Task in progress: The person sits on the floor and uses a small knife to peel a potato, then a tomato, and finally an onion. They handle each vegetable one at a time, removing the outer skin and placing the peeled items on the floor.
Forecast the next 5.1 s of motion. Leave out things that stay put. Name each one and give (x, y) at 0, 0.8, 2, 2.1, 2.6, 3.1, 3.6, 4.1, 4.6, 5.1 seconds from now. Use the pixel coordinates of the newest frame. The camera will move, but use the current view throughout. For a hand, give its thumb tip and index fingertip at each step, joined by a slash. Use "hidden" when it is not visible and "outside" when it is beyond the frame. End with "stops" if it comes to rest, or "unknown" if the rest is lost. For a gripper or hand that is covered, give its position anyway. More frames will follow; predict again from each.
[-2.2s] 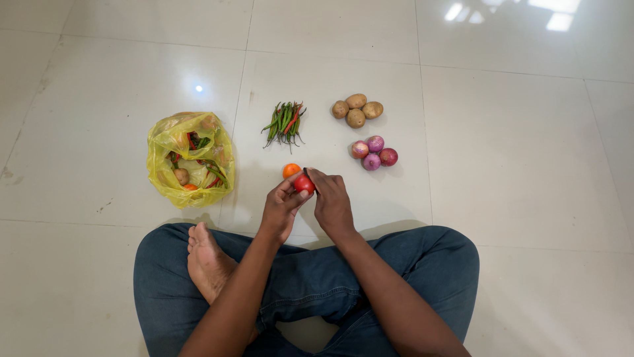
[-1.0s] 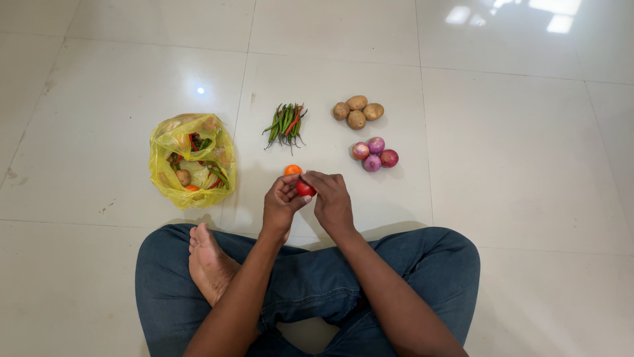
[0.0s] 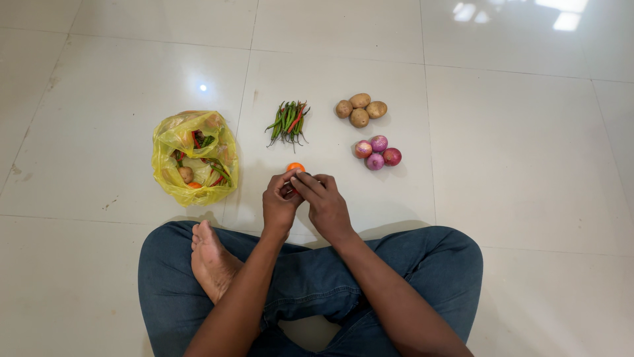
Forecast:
left hand: (307, 192)/(297, 170) (304, 189)/(297, 169) (295, 180)/(288, 168) (299, 182)/(293, 166) (305, 188)/(299, 169) (301, 184)/(291, 165) (309, 193)/(301, 170) (289, 177)/(289, 161) (299, 181)/(297, 169) (285, 177)/(282, 160)
right hand: (311, 197)/(294, 177) (317, 192)/(307, 167) (313, 198)/(301, 173) (317, 194)/(306, 168) (316, 193)/(301, 173) (327, 188)/(316, 171) (318, 191)/(304, 169) (318, 198)/(308, 184) (316, 192)/(304, 169) (315, 201)/(304, 188)

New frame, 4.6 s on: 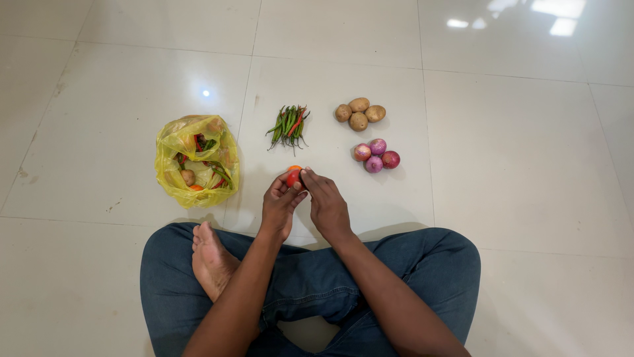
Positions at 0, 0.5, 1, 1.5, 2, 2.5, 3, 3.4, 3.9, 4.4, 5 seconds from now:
small black cloth: (303, 182) (303, 196) (301, 200) (300, 203) (302, 183) (308, 186) (316, 184) (312, 176) (315, 182) (303, 178) (303, 184)
left hand: (299, 183)/(297, 171) (285, 179)/(282, 163) (308, 193)/(300, 175) (284, 178)/(281, 165) (303, 188)/(298, 170) (299, 184)/(292, 169) (300, 187)/(301, 168) (304, 187)/(297, 168) (306, 190)/(299, 168) (289, 179)/(288, 166) (307, 192)/(298, 169)
right hand: (315, 194)/(303, 171) (314, 203)/(304, 191) (317, 196)/(301, 177) (312, 206)/(300, 193) (318, 193)/(306, 176) (313, 194)/(307, 174) (325, 187)/(314, 167) (322, 190)/(313, 172) (323, 191)/(312, 167) (319, 193)/(306, 173) (316, 195)/(300, 179)

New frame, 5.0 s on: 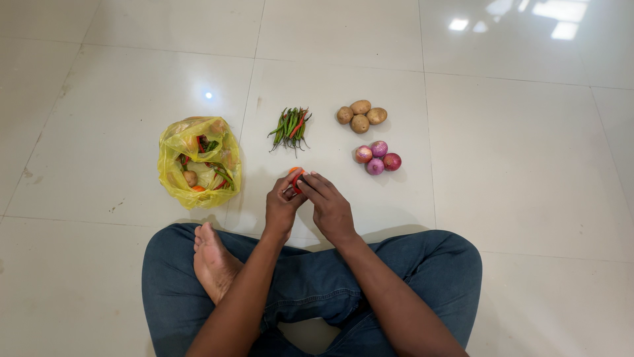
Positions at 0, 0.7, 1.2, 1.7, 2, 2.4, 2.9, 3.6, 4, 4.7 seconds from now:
small black cloth: (305, 186) (306, 192) (304, 189) (302, 185) (313, 180) (313, 183) (312, 187) (316, 186) stops
left hand: (308, 194)/(300, 171) (296, 184)/(288, 167) (310, 196)/(304, 171) (299, 184)/(292, 167) (308, 192)/(302, 170) (310, 195)/(301, 177) (306, 191)/(298, 174) (309, 191)/(302, 173) (308, 195)/(301, 175) (302, 187)/(290, 169)
right hand: (317, 197)/(302, 181) (320, 200)/(307, 185) (318, 193)/(303, 174) (316, 200)/(305, 178) (322, 193)/(313, 169) (314, 198)/(300, 181) (319, 195)/(309, 172) (321, 191)/(314, 168) (320, 196)/(303, 177) (327, 194)/(317, 177)

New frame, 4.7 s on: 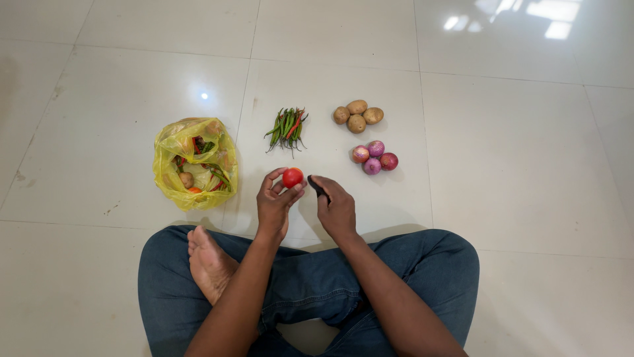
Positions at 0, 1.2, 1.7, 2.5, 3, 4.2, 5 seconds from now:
red tomato: (292, 178) (300, 181) (302, 188) (303, 184) (305, 186) (292, 180) (293, 183)
small black cloth: (316, 187) (312, 185) (304, 181) (311, 188) (311, 185) (296, 178) (297, 180)
left hand: (299, 187)/(287, 170) (302, 188)/(297, 174) (298, 184)/(297, 174) (297, 182)/(300, 177) (307, 196)/(299, 175) (295, 186)/(291, 176) (296, 185)/(299, 173)
right hand: (324, 194)/(314, 177) (319, 195)/(312, 170) (318, 193)/(304, 173) (319, 195)/(308, 172) (319, 194)/(307, 170) (310, 199)/(299, 176) (313, 196)/(301, 175)

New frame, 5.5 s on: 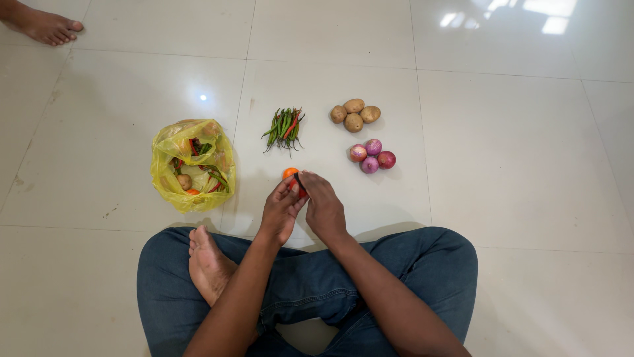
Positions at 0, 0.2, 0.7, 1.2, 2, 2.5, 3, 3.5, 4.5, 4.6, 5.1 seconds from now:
red tomato: (299, 189) (294, 184) (294, 180) (292, 180) (297, 185) (295, 182) (304, 187) (300, 185) (290, 178) stops
small black cloth: (300, 183) (296, 181) (305, 186) (300, 184) (307, 186) (309, 190) (312, 186) (307, 184) (297, 181) (295, 181) (319, 188)
left hand: (295, 185)/(299, 174) (297, 187)/(298, 174) (298, 189)/(292, 171) (296, 187)/(291, 173) (301, 189)/(293, 178) (297, 187)/(291, 176) (304, 197)/(298, 176) (303, 193)/(297, 174) (291, 184)/(285, 170) (294, 186)/(287, 172) (290, 183)/(284, 170)
right hand: (313, 193)/(301, 173) (312, 197)/(301, 175) (316, 200)/(305, 174) (314, 201)/(300, 175) (315, 199)/(306, 174) (315, 202)/(305, 176) (317, 196)/(310, 171) (315, 195)/(305, 172) (311, 201)/(300, 177) (312, 203)/(298, 177) (326, 189)/(319, 171)

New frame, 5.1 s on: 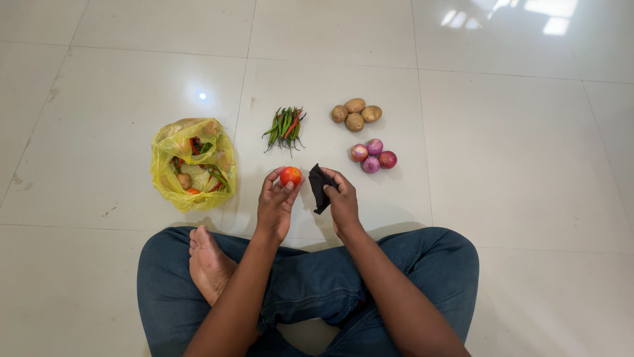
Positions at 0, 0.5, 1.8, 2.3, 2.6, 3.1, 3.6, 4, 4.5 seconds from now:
small black cloth: (319, 187) (301, 188) (298, 177) (299, 181) (309, 185) (312, 184) (307, 185) (313, 183) (305, 182)
left hand: (289, 183)/(283, 170) (293, 184)/(291, 173) (299, 190)/(294, 173) (298, 190)/(293, 175) (298, 189)/(295, 173) (299, 190)/(295, 170) (295, 189)/(286, 175) (297, 188)/(296, 171) (300, 190)/(297, 170)
right hand: (325, 188)/(319, 171) (311, 198)/(302, 177) (312, 194)/(301, 176) (312, 195)/(300, 174) (314, 194)/(305, 171) (318, 191)/(307, 171) (313, 197)/(305, 172) (318, 193)/(312, 168) (316, 195)/(304, 171)

